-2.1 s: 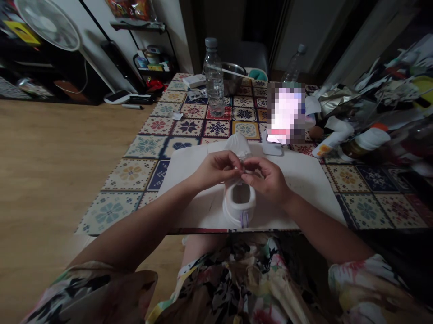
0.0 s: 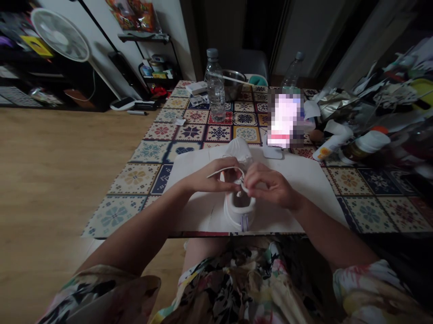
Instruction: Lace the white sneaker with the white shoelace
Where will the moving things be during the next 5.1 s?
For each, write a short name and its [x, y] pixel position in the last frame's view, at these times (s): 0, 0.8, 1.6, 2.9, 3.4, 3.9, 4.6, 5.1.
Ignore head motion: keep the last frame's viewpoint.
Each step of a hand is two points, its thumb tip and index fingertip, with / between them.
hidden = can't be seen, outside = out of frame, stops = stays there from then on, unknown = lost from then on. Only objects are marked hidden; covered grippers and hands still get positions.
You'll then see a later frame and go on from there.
white shoelace: [240, 178] [237, 187] [243, 174] [243, 174] [249, 173] [240, 169] [243, 171] [242, 176]
left hand: [240, 191]/[241, 180] [241, 192]/[230, 190] [225, 177]/[220, 183] [249, 184]/[244, 149] [250, 183]/[244, 184] [245, 176]/[246, 171] [245, 172]/[241, 172] [218, 168]/[221, 173]
right hand: [250, 196]/[254, 200] [244, 192]/[246, 191] [257, 181]/[258, 183] [248, 179]/[241, 181] [248, 172]/[254, 185] [245, 177]/[243, 175] [244, 183]/[243, 179] [295, 145]/[297, 161]

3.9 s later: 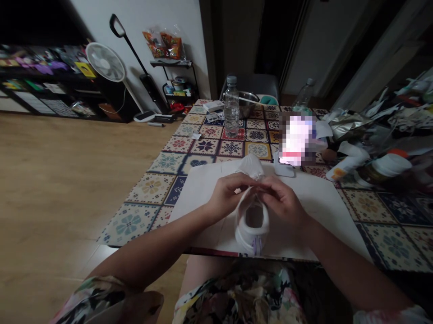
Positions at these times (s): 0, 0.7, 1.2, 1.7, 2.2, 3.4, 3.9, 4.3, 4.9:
white shoelace: [254, 185] [257, 187] [255, 192] [254, 191] [255, 194] [259, 194] [260, 201] [262, 199] [258, 200]
left hand: [259, 193]/[259, 188] [260, 189]/[254, 188] [231, 182]/[233, 187] [217, 191]/[222, 191] [249, 203]/[246, 202] [257, 204]/[256, 189] [262, 207]/[254, 200] [264, 208]/[254, 201] [260, 205]/[258, 199]
right hand: [259, 193]/[256, 192] [258, 200]/[257, 196] [311, 165]/[312, 180] [276, 206]/[282, 209] [269, 212]/[270, 207] [262, 198]/[265, 195] [263, 198]/[264, 200] [263, 193]/[267, 194] [258, 200]/[258, 201]

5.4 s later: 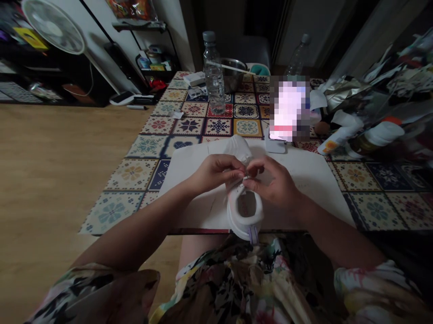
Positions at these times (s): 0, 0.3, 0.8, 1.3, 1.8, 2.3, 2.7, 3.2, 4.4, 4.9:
white shoelace: [243, 179] [242, 181] [241, 174] [243, 183] [252, 179] [247, 184] [244, 183] [244, 184] [244, 178] [246, 172]
left hand: [248, 176]/[242, 178] [245, 179]/[242, 180] [242, 168]/[238, 172] [243, 190]/[239, 186] [246, 197]/[244, 190] [246, 190]/[240, 190] [242, 191]/[240, 188] [241, 193]/[237, 193] [248, 181]/[238, 180] [250, 169]/[247, 155]
right hand: [244, 181]/[246, 178] [246, 186]/[246, 189] [245, 207]/[250, 212] [249, 181]/[245, 181] [295, 141]/[287, 146] [249, 189]/[249, 186] [250, 190]/[253, 189] [250, 188]/[253, 189] [246, 172]/[245, 172] [249, 172]/[245, 171]

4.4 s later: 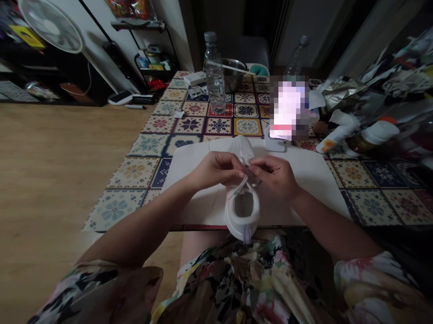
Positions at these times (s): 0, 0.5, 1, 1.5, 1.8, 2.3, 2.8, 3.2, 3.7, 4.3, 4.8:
white shoelace: [246, 175] [247, 169] [246, 170] [248, 170] [246, 173] [246, 172] [246, 164] [246, 177] [242, 178] [241, 179] [245, 183]
left hand: [249, 177]/[240, 176] [251, 166]/[248, 152] [251, 173]/[254, 162] [253, 171]/[246, 168] [254, 174]/[243, 171] [251, 167]/[241, 165] [238, 149]/[229, 154] [223, 145]/[215, 150] [226, 182]/[226, 183] [223, 193]/[223, 190] [226, 191]/[224, 184]
right hand: [247, 169]/[246, 169] [250, 169]/[246, 168] [249, 171]/[243, 170] [255, 165]/[253, 179] [251, 165]/[255, 163] [249, 172]/[250, 171] [264, 163]/[265, 164] [316, 150]/[300, 157] [304, 214]/[299, 212] [260, 204]/[263, 207] [269, 188]/[269, 189]

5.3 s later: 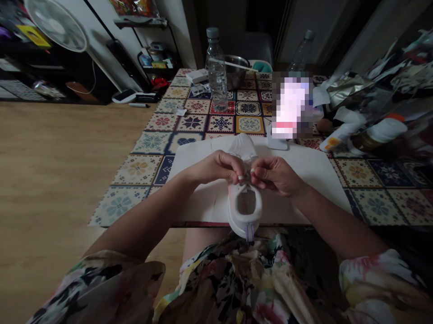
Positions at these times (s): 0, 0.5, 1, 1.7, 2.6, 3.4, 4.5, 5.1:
white shoelace: [246, 178] [247, 174] [249, 176] [245, 173] [242, 181] [244, 177] [249, 170] [251, 173]
white sneaker: [244, 188] [244, 188] [244, 188] [244, 188] [244, 188] [244, 188] [247, 174] [246, 176]
left hand: [244, 182]/[238, 182] [249, 184]/[249, 166] [251, 185]/[243, 176] [250, 180]/[247, 172] [250, 175]/[240, 176] [247, 169]/[238, 175] [248, 178]/[240, 164] [250, 181]/[243, 177]
right hand: [254, 171]/[253, 175] [250, 174]/[253, 173] [251, 169]/[253, 168] [249, 176]/[246, 178] [250, 188]/[249, 190] [252, 194]/[259, 186] [275, 178]/[277, 183] [255, 174]/[256, 175]

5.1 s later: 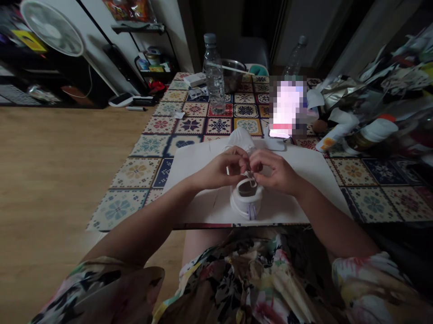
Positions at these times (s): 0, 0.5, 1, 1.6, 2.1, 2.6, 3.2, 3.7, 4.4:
white shoelace: [249, 174] [244, 166] [246, 166] [245, 172] [245, 170] [248, 167] [247, 155] [245, 168] [244, 169]
left hand: [249, 181]/[242, 177] [241, 165]/[237, 171] [204, 136]/[213, 142] [253, 174]/[248, 171] [254, 180]/[246, 178] [248, 166]/[238, 166] [222, 132]/[217, 141] [231, 149]/[223, 150] [232, 175]/[224, 178]
right hand: [253, 175]/[255, 175] [256, 169]/[259, 173] [309, 128]/[300, 135] [250, 170]/[250, 175] [249, 167]/[256, 168] [252, 173]/[250, 169] [283, 148]/[281, 151] [286, 162]/[282, 160] [260, 176]/[264, 182]

